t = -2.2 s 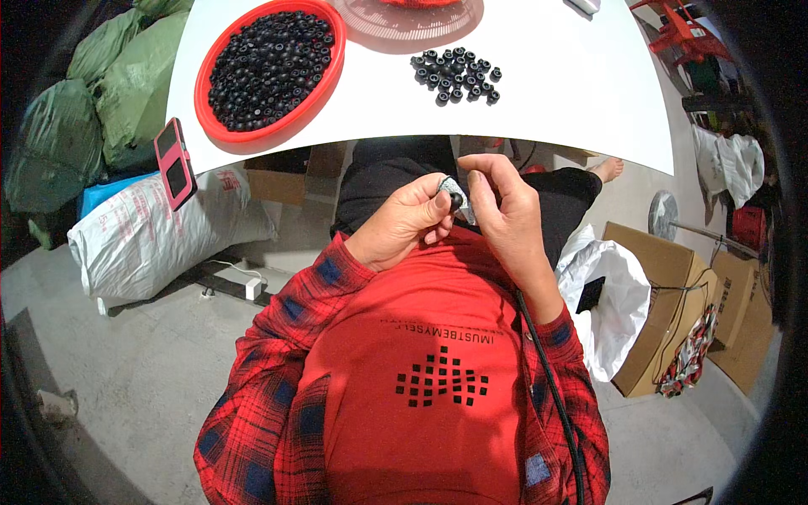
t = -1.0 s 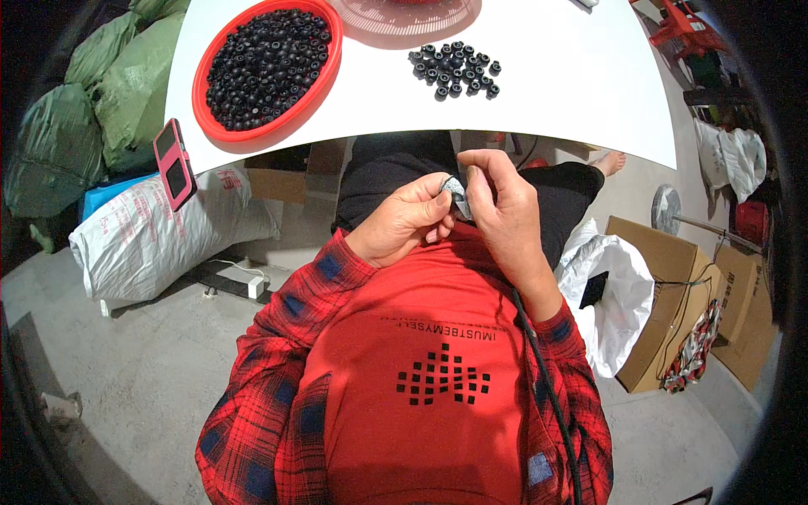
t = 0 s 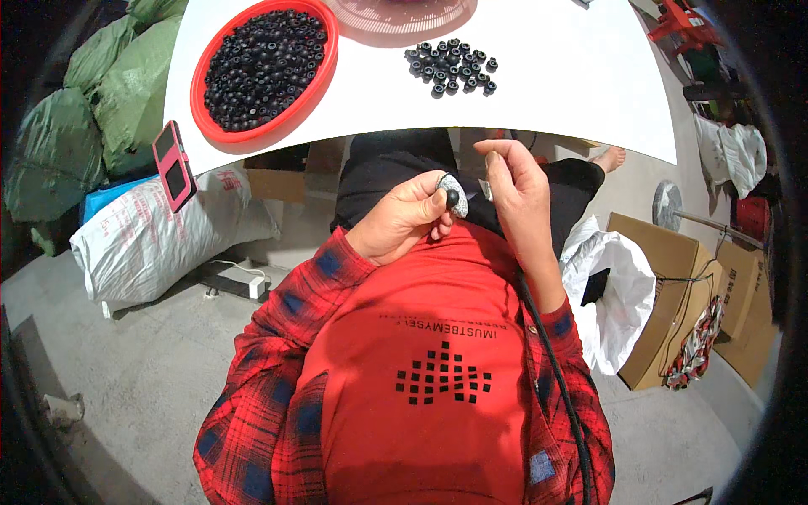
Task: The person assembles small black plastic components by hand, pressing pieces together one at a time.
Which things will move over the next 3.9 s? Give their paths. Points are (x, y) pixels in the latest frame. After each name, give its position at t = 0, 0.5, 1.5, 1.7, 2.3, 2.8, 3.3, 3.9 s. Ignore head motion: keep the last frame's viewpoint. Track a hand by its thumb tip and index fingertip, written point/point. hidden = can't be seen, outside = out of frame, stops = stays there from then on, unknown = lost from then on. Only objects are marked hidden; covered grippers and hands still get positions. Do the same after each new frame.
small trimming knife with taped handle: (486, 191) (472, 220) (486, 203) (487, 198) (485, 170) (498, 151) (491, 157) (486, 157)
small black plastic cap: (452, 198) (453, 189) (468, 157) (476, 152) (470, 128) (470, 119) (463, 125) (462, 125)
left hand: (441, 192)/(458, 190) (445, 185)/(456, 191) (455, 144)/(467, 165) (466, 141)/(478, 160) (460, 119)/(468, 121) (453, 110)/(466, 114) (444, 111)/(462, 122) (444, 109)/(464, 128)
right hand: (492, 156)/(480, 152) (463, 182)/(460, 182) (477, 163)/(471, 154) (481, 159)/(480, 150) (481, 131)/(479, 126) (486, 112)/(478, 109) (475, 121)/(471, 119) (473, 117)/(468, 119)

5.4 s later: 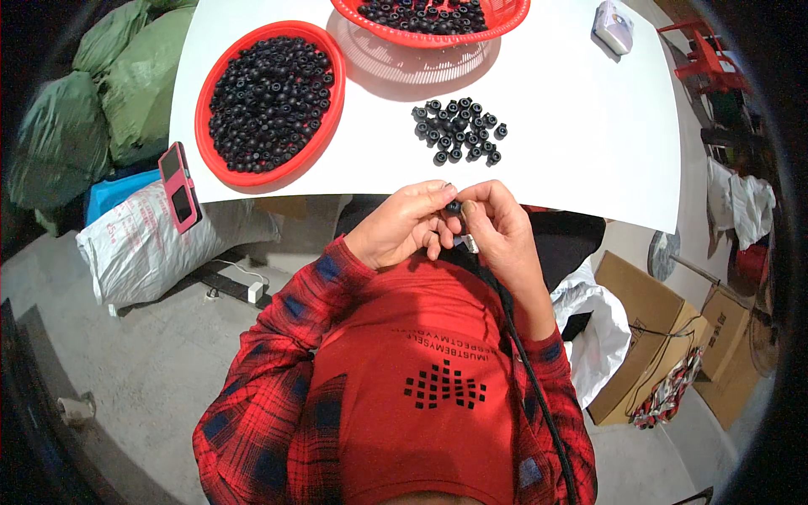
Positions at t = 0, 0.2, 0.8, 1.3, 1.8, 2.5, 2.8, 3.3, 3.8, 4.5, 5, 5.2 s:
small trimming knife with taped handle: (471, 244) (475, 241) (489, 230) (492, 229) (491, 229) (488, 231) (488, 232) (479, 244) (486, 237) (487, 238) (468, 274) (462, 278)
small black plastic cap: (439, 158) (439, 158) (439, 158) (435, 160) (439, 169) (444, 182) (445, 184) (461, 199) (466, 199) (457, 189) (456, 220) (457, 232)
left hand: (442, 185)/(460, 203) (439, 183)/(457, 193) (448, 167)/(423, 151) (443, 168)/(426, 151) (437, 167)/(421, 159) (435, 165)/(458, 169) (433, 166)/(454, 176) (451, 181)/(460, 186) (455, 184)/(462, 184) (441, 173)/(462, 188) (444, 198)/(453, 217) (447, 215)/(459, 227)
right hand: (468, 203)/(460, 202) (472, 201)/(461, 192) (490, 194)/(478, 187) (493, 193)/(479, 187) (493, 196)/(479, 189) (491, 197)/(478, 191) (490, 197)/(478, 192) (477, 207)/(471, 192) (481, 196)/(470, 195) (483, 197)/(472, 200) (459, 237)/(459, 207) (454, 244)/(454, 218)

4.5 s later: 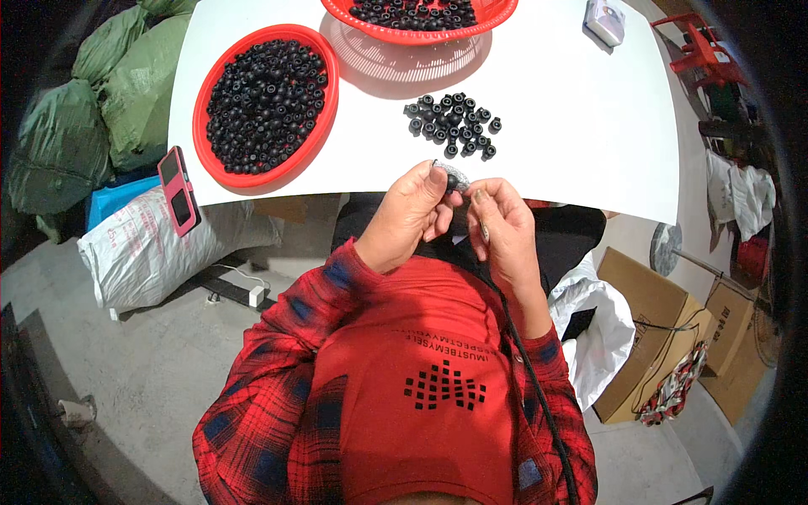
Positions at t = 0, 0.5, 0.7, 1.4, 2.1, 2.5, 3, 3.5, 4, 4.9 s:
small trimming knife with taped handle: (485, 232) (467, 269) (460, 274) (445, 294) (460, 275) (456, 273) (453, 272) (456, 260) (468, 269) (459, 284)
small black plastic cap: (452, 183) (453, 213) (454, 223) (443, 250) (443, 258) (445, 261) (442, 261) (442, 270) (437, 260) (441, 255)
left hand: (436, 168)/(458, 183) (439, 193)/(450, 212) (443, 210)/(456, 222) (427, 230)/(452, 245) (432, 245)/(447, 255) (434, 247)/(448, 257) (434, 247)/(449, 255) (435, 256)/(446, 265) (427, 248)/(439, 260) (427, 242)/(442, 252)
right hand: (479, 191)/(468, 195) (456, 233)/(455, 202) (452, 239)/(450, 213) (445, 261)/(444, 235) (470, 238)/(468, 219) (467, 238)/(469, 219) (467, 237)/(472, 220) (477, 226)/(482, 212) (472, 232)/(465, 224) (457, 245)/(452, 240)

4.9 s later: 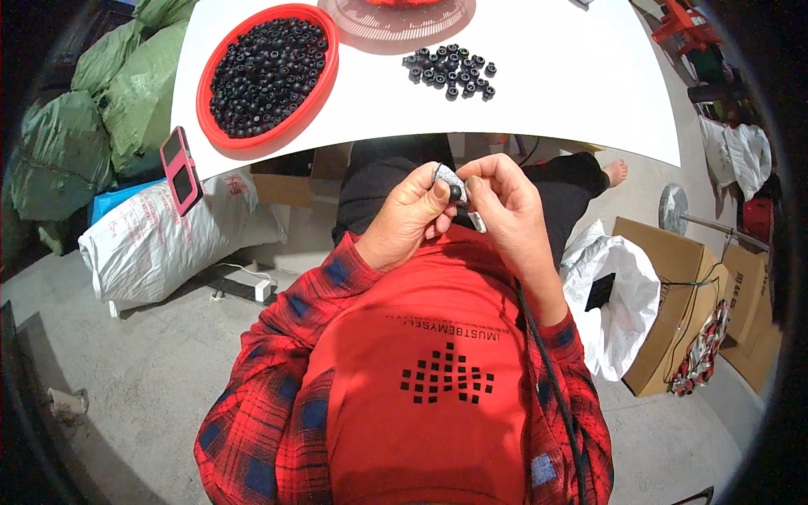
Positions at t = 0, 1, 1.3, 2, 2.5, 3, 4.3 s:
small trimming knife with taped handle: (477, 222) (469, 218) (460, 235) (472, 227) (470, 222) (474, 222) (460, 227)
small black plastic cap: (454, 192) (449, 184) (445, 179) (444, 178) (444, 175) (450, 179) (452, 176)
left hand: (439, 176)/(455, 191) (437, 175)/(447, 190) (430, 164)/(447, 176) (429, 166)/(446, 175) (428, 164)/(449, 174) (437, 164)/(451, 177) (437, 158)/(449, 159)
right hand: (470, 180)/(464, 176) (459, 179)/(455, 175) (449, 189)/(446, 174) (455, 183)/(445, 169) (456, 177)/(445, 170) (463, 178)/(447, 173) (452, 189)/(462, 175)

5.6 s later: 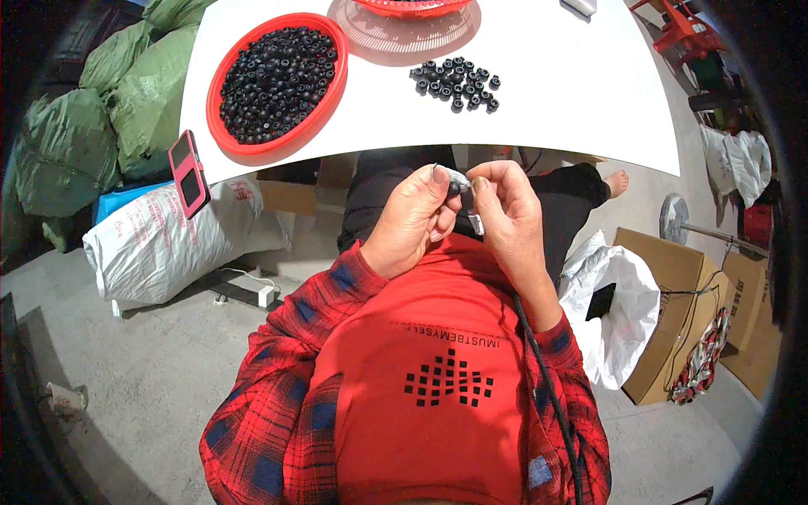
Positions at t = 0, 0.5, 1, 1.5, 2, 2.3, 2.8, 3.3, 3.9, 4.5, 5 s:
small trimming knife with taped handle: (476, 223) (475, 222) (470, 213) (470, 213) (463, 239) (462, 242) (464, 246) (477, 219) (473, 218) (472, 220) (495, 194)
small black plastic cap: (454, 188) (453, 193) (460, 201) (459, 202) (451, 192) (453, 193) (457, 195) (458, 201) (460, 204) (459, 210) (466, 230)
left hand: (437, 166)/(453, 188) (437, 169)/(458, 199) (446, 178)/(460, 207) (450, 179)/(459, 206) (434, 170)/(459, 192) (436, 172)/(461, 188) (441, 183)/(465, 188) (445, 188)/(460, 203) (450, 194)/(460, 207) (452, 198)/(463, 208) (459, 220)/(465, 230)
right hand: (476, 182)/(475, 175) (479, 182)/(476, 176) (484, 177)/(486, 166) (485, 179)/(487, 165) (461, 198)/(463, 182) (458, 203)/(458, 185) (463, 204)/(462, 186) (485, 177)/(482, 167) (482, 179)/(480, 167) (483, 182)/(479, 169) (509, 161)/(507, 153)

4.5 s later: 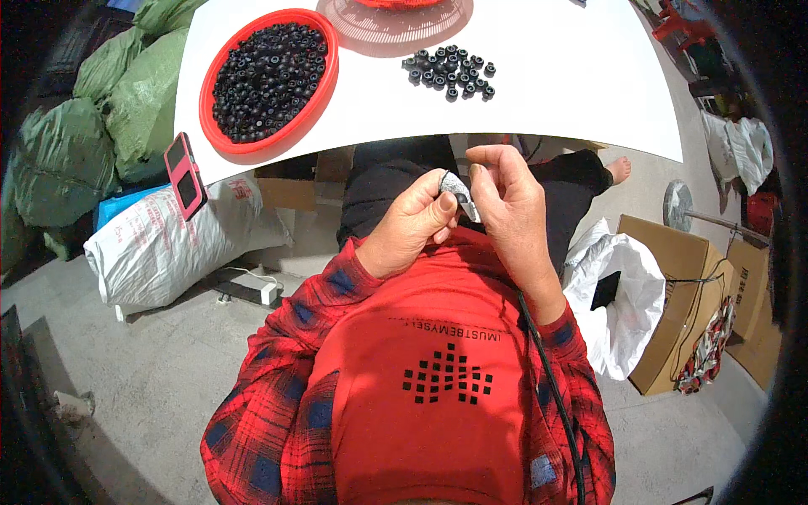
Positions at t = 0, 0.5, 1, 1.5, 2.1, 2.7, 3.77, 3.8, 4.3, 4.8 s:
small trimming knife with taped handle: (471, 211) (494, 183) (496, 206) (485, 223) (483, 220) (475, 217) (473, 223) (472, 223) (478, 221) (480, 223)
small black plastic cap: (457, 201) (466, 221) (452, 196) (450, 192) (450, 184) (452, 187) (451, 186) (450, 186) (452, 182) (450, 179)
left hand: (450, 188)/(461, 199) (458, 211)/(464, 221) (439, 186)/(456, 200) (437, 180)/(456, 195) (436, 173)/(450, 191) (439, 174)/(456, 184) (440, 178)/(456, 174) (440, 178)/(455, 175) (439, 181)/(462, 165) (442, 175)/(458, 164)
right hand: (481, 171)/(476, 159) (508, 150)/(505, 141) (490, 166)/(478, 166) (473, 177)/(462, 179) (468, 179)/(457, 180) (464, 172)/(455, 173) (458, 180)/(450, 168) (456, 181)/(449, 170) (459, 174)/(452, 162) (458, 179)/(451, 163)

